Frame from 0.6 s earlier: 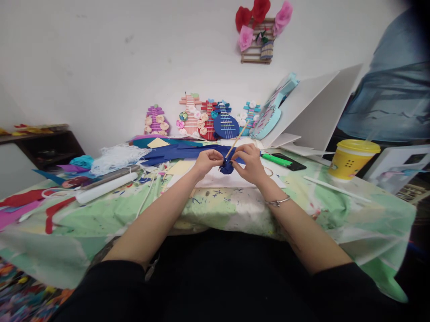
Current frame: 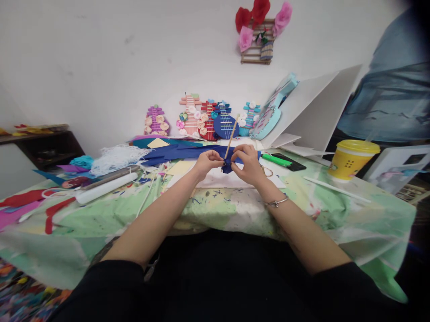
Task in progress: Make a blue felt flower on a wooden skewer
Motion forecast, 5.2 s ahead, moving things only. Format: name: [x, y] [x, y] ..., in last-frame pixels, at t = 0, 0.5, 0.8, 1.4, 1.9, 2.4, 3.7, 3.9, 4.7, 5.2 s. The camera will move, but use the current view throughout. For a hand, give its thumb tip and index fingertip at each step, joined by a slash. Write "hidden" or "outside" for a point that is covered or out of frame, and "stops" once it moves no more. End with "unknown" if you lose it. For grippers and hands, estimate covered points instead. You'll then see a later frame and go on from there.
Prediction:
blue felt strip: [227, 166] [232, 167] [232, 170] [233, 173] [232, 174] [232, 174] [230, 177] [230, 177] [229, 168] [229, 168]
wooden skewer: [231, 138] [237, 143] [242, 140] [245, 146] [247, 151] [247, 152] [244, 151] [244, 151] [235, 142] [235, 141]
left hand: [227, 164]/[219, 159] [231, 163]/[222, 160] [231, 164]/[222, 160] [231, 166]/[222, 162] [231, 168]/[222, 163] [232, 169]/[222, 164] [228, 177]/[221, 168] [227, 178]/[220, 168] [227, 171]/[218, 162] [227, 172]/[217, 162]
right hand: [233, 163]/[232, 162] [236, 155]/[235, 155] [232, 163]/[230, 162] [233, 166]/[231, 165] [234, 167]/[231, 167] [232, 163]/[233, 165] [231, 169]/[230, 167] [230, 169]/[229, 168] [239, 149]/[237, 152] [238, 151]/[235, 155]

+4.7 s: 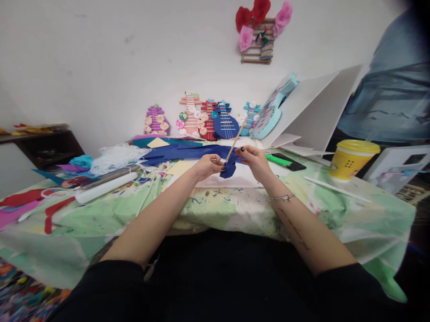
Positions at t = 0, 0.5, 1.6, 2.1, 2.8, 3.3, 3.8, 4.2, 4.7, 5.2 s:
wooden skewer: [235, 141] [235, 141] [224, 133] [224, 131] [217, 131] [225, 133] [238, 140] [246, 147] [253, 152] [254, 161]
left hand: [227, 170]/[218, 162] [227, 171]/[217, 162] [226, 171]/[223, 161] [226, 170]/[226, 159] [226, 166]/[223, 159] [227, 168]/[223, 158] [229, 173]/[226, 164] [230, 178]/[228, 170] [227, 172]/[227, 163] [227, 167]/[230, 160]
right hand: [239, 148]/[237, 152] [238, 151]/[235, 154] [234, 165]/[235, 156] [234, 159]/[237, 159] [233, 166]/[234, 165] [232, 168]/[232, 166] [236, 154]/[231, 151] [241, 148]/[240, 152] [242, 160]/[241, 150] [234, 162]/[237, 156]

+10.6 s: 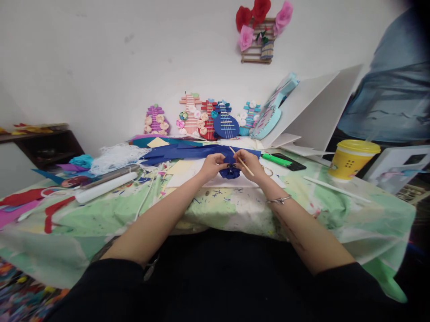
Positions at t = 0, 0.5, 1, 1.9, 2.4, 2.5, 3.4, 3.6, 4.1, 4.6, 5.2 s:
wooden skewer: [241, 161] [239, 163] [236, 153] [235, 160] [238, 160] [239, 160] [246, 160] [246, 160] [248, 160] [249, 159] [250, 157]
left hand: [234, 166]/[226, 163] [231, 165]/[225, 162] [230, 162]/[228, 156] [227, 157]/[223, 157] [230, 161]/[226, 159] [230, 162]/[227, 159] [231, 166]/[228, 162] [231, 166]/[228, 161] [230, 159]/[228, 160] [232, 161]/[229, 162] [231, 165]/[230, 164]
right hand: [237, 165]/[235, 160] [238, 164]/[232, 158] [245, 161]/[236, 158] [239, 160]/[234, 159] [236, 158]/[237, 164] [234, 159]/[238, 166] [231, 157]/[242, 168] [231, 158]/[241, 166] [231, 158]/[241, 164] [232, 160]/[241, 164] [234, 162]/[237, 163]

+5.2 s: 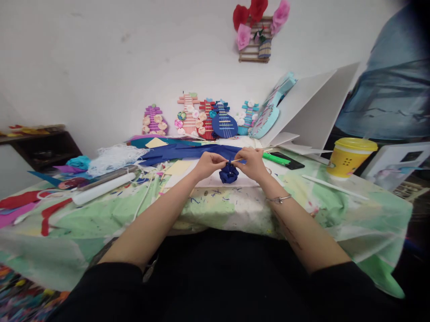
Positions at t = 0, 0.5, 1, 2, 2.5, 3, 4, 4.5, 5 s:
wooden skewer: [248, 157] [249, 155] [244, 144] [248, 148] [257, 149] [259, 149] [256, 149] [247, 145] [236, 138]
left hand: [229, 164]/[228, 164] [231, 167]/[229, 166] [225, 156]/[224, 157] [230, 160]/[229, 160] [231, 160]/[230, 160] [230, 160]/[229, 158] [231, 162]/[227, 163] [232, 171]/[232, 172] [229, 163]/[226, 163]
right hand: [233, 161]/[235, 163] [234, 161]/[234, 164] [228, 160]/[227, 157] [230, 165]/[234, 166] [232, 154]/[234, 159] [233, 155]/[236, 157] [231, 158]/[234, 160] [228, 165]/[230, 165] [235, 152]/[230, 156]

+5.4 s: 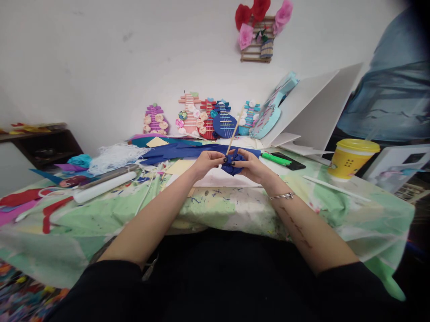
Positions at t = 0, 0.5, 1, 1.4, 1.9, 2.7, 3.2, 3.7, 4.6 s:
wooden skewer: [234, 133] [234, 132] [234, 131] [238, 131] [237, 132] [236, 132] [239, 134] [237, 136] [245, 144]
left hand: [229, 159]/[227, 160] [228, 159]/[228, 159] [229, 160]/[227, 159] [231, 163]/[226, 161] [231, 163]/[228, 161] [231, 165]/[226, 162] [232, 165]/[228, 161] [232, 166]/[227, 163] [232, 173]/[227, 166]
right hand: [232, 165]/[231, 153] [232, 163]/[233, 152] [232, 164]/[232, 152] [231, 164]/[232, 153] [231, 164]/[231, 153] [230, 166]/[230, 153] [229, 167]/[232, 155] [229, 169]/[234, 157] [227, 163]/[229, 163]

